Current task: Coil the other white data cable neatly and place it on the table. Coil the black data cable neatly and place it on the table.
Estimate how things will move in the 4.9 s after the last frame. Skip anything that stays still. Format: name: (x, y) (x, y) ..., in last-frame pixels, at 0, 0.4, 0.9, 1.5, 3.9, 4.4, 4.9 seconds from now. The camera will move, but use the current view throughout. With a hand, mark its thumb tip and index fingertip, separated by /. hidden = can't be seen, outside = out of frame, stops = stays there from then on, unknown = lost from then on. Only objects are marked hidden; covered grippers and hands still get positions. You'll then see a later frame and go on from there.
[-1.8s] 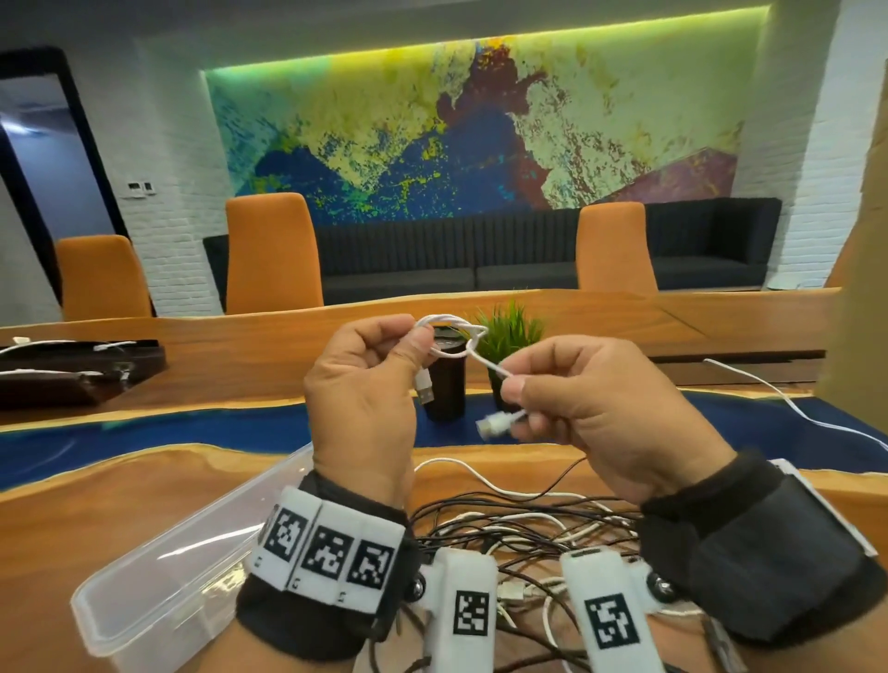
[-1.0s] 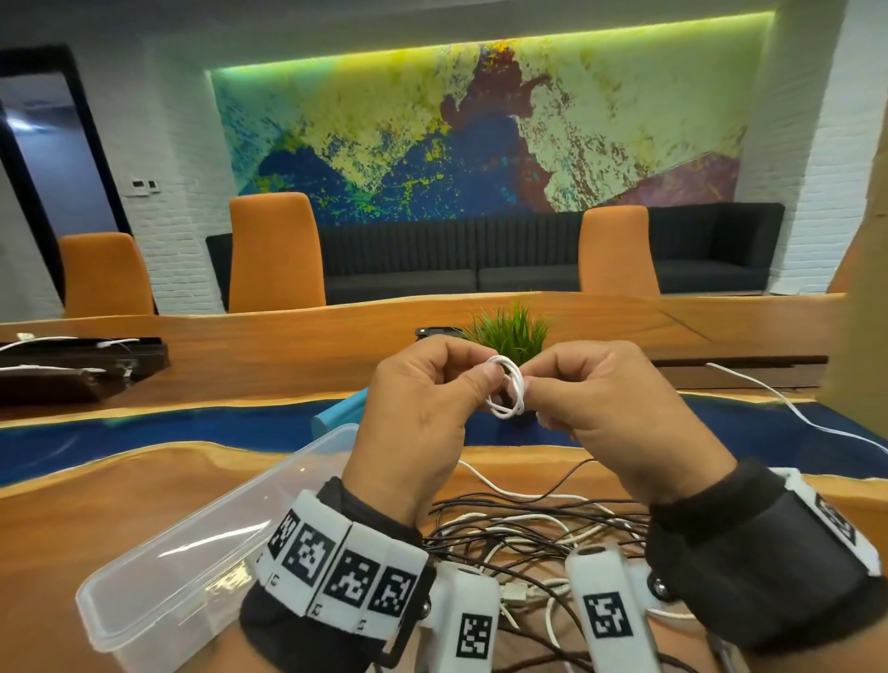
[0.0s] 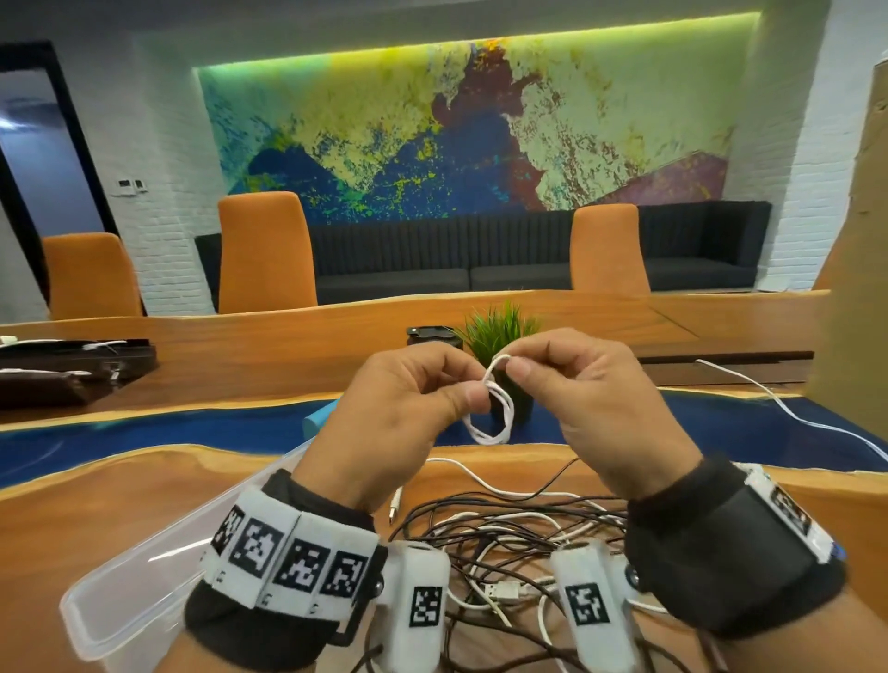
short white data cable: (491, 407) (500, 400) (503, 383) (742, 393) (868, 647) stops
thin black data cable: hidden hidden hidden (652, 506) hidden (532, 57) (451, 167)
left hand: (484, 388)/(497, 386) (493, 381)/(497, 378) (487, 368)/(497, 360) (537, 495)/(531, 494) unknown
right hand: (513, 364)/(497, 365) (508, 375)/(497, 377) (502, 384)/(498, 398) (738, 366)/(724, 373) unknown

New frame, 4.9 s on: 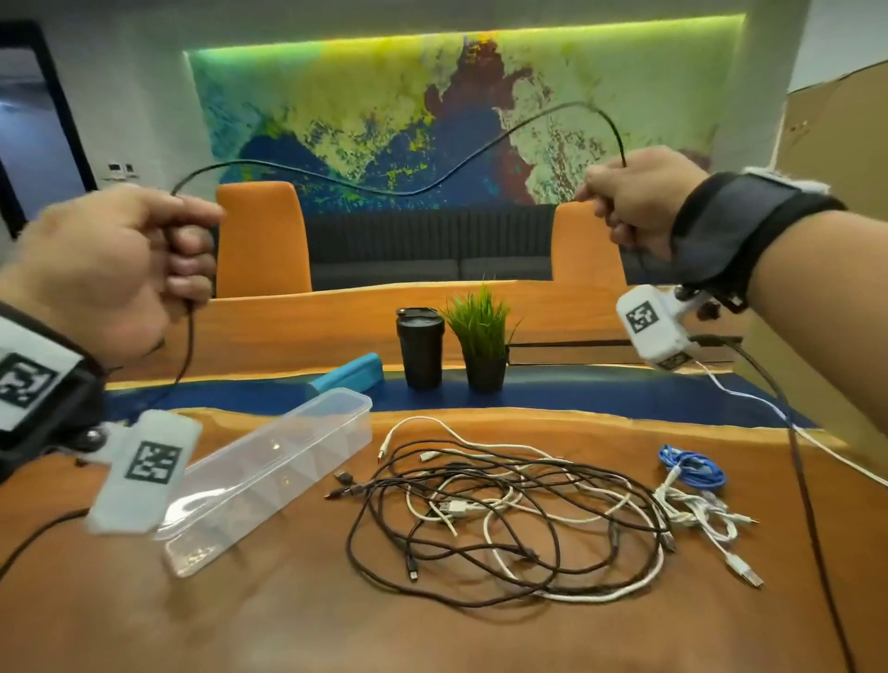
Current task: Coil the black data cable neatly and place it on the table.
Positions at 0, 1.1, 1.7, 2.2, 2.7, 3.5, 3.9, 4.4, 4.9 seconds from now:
thin black data cable: (423, 187) (441, 271) (455, 293) (435, 300) (461, 304) (447, 299) (468, 309) (457, 315) (461, 308)
left hand: (203, 206)/(201, 206) (429, 278)/(445, 274) (430, 328)/(448, 332) (435, 298)/(453, 289) (457, 326)/(481, 327) (449, 303)/(471, 312) (465, 332)/(486, 346) (460, 331)/(482, 348) (459, 315)/(465, 318)
right hand: (594, 167)/(584, 194) (441, 281)/(435, 259) (510, 304)/(497, 293) (473, 328)/(458, 338) (484, 301)/(478, 306) (486, 328)/(474, 337) (509, 283)/(494, 296) (488, 307)/(475, 320) (486, 309)/(468, 298)

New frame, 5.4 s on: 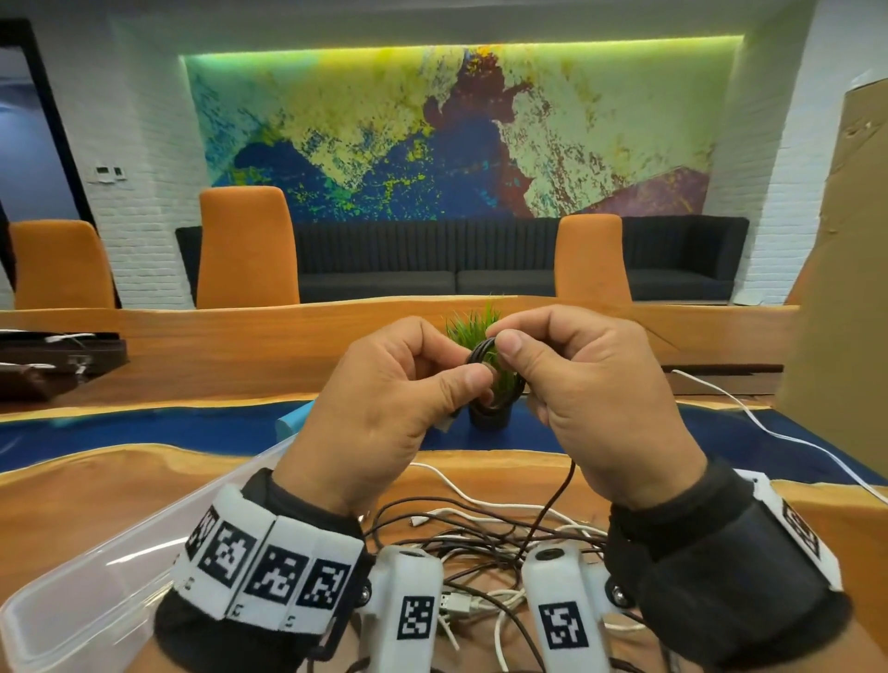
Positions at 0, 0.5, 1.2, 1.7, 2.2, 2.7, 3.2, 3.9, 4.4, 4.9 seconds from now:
thin black data cable: (488, 368) (460, 390) (481, 376) (452, 361) (431, 387) (426, 355) (397, 328) (468, 360) (465, 352) (398, 327)
left hand: (487, 377)/(474, 364) (435, 366)/(430, 372) (458, 352)/(454, 358) (427, 344)/(422, 351) (411, 368)/(423, 365) (403, 341)/(416, 334) (376, 315)/(384, 299) (438, 346)/(451, 335) (434, 342)/(443, 328) (370, 317)/(376, 310)
right hand: (503, 333)/(488, 333) (521, 370)/(511, 386) (503, 346)/(481, 348) (500, 366)/(483, 343) (566, 340)/(550, 336) (592, 333)/(582, 327) (590, 343)/(579, 339) (491, 362)/(475, 335) (473, 369)/(477, 323) (453, 378)/(448, 355)

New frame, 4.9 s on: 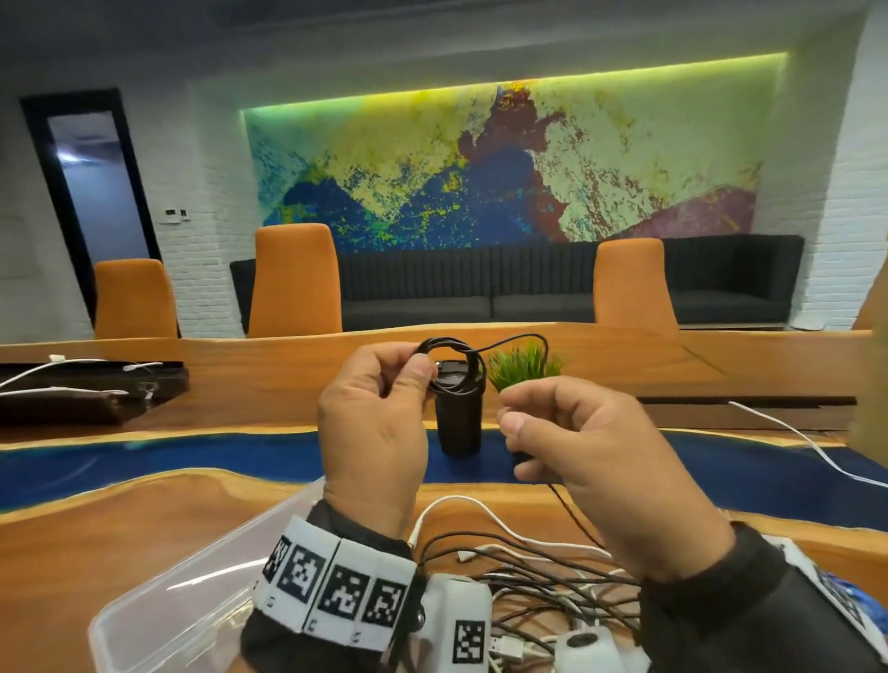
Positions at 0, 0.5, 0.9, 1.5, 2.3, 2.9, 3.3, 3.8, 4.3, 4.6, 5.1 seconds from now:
thin black data cable: (452, 366) (494, 382) (526, 404) (513, 396) (508, 397) (507, 397) (508, 390) (470, 388) (393, 382) (510, 421) (504, 416)
left hand: (425, 357)/(431, 350) (463, 374)/(474, 369) (495, 386)/(504, 376) (491, 382)/(497, 371) (480, 384)/(485, 374) (476, 381)/(493, 382) (485, 382)/(490, 378) (436, 370)/(451, 371) (367, 367)/(383, 362) (492, 396)/(504, 399) (481, 391)/(494, 394)
right hand: (506, 416)/(500, 394) (572, 378)/(559, 361) (549, 398)/(524, 376) (520, 404)/(524, 357) (540, 404)/(544, 365) (537, 400)/(546, 366) (534, 401)/(532, 395) (542, 405)/(556, 426) (516, 472)/(510, 505) (510, 441)/(510, 468) (560, 392)/(552, 414)

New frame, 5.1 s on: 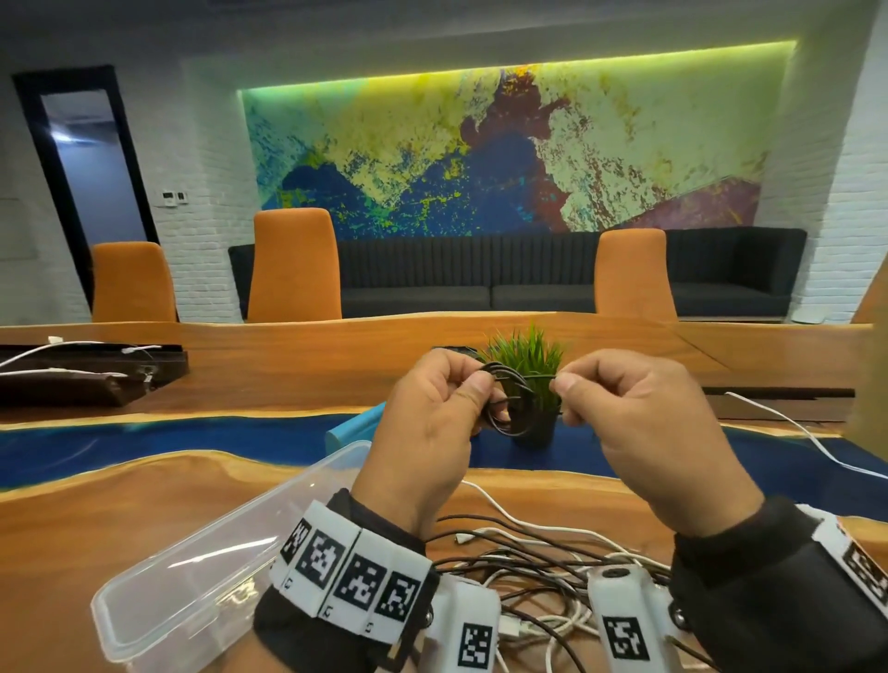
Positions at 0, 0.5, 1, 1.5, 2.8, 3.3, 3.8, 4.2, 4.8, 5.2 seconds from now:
thin black data cable: (505, 400) (497, 398) (523, 409) (525, 410) (520, 432) (515, 408) (479, 395) (499, 399) (510, 408) (512, 412)
left hand: (482, 375)/(496, 377) (476, 373)/(486, 374) (507, 396)/(521, 404) (500, 379)/(517, 397) (505, 398)/(522, 412) (493, 385)/(511, 386) (458, 367)/(469, 375) (470, 381)/(491, 391) (490, 381)/(507, 395) (503, 392)/(515, 405)
right hand: (562, 376)/(553, 398) (491, 454)/(487, 403) (515, 438)/(515, 438) (528, 402)/(517, 416) (546, 400)/(533, 405) (546, 377)/(547, 359) (528, 419)/(544, 455) (539, 421)/(527, 418) (556, 379)/(541, 366) (517, 434)/(516, 436)

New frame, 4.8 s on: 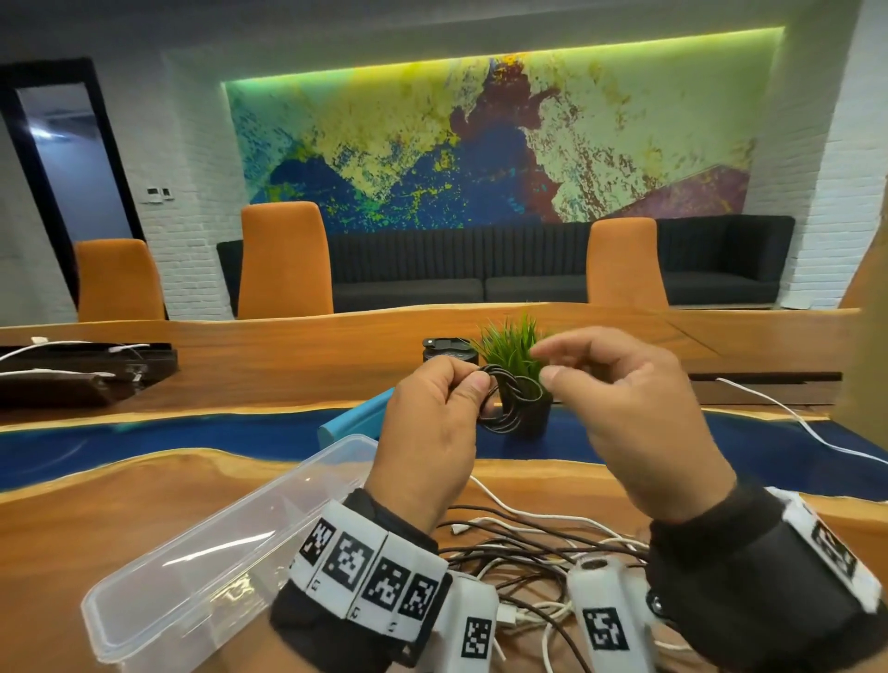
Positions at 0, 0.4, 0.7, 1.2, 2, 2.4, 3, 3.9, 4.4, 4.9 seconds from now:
thin black data cable: (502, 397) (504, 400) (473, 379) (456, 368) (505, 399) (497, 398) (528, 433) (525, 432) (491, 394) (498, 398)
left hand: (482, 370)/(499, 384) (495, 381)/(507, 393) (448, 361)/(463, 370) (443, 351)/(460, 351) (485, 375)/(502, 385) (483, 371)/(496, 376) (528, 411)/(517, 392) (513, 405)/(530, 398) (490, 385)/(487, 378) (496, 388)/(507, 399)
right hand: (548, 367)/(533, 353) (509, 422)/(508, 424) (491, 414)/(500, 441) (478, 437)/(467, 428) (516, 411)/(517, 397) (532, 387)/(527, 377) (532, 400)/(536, 412) (526, 429)/(516, 450) (500, 412)/(490, 393) (509, 405)/(507, 401)

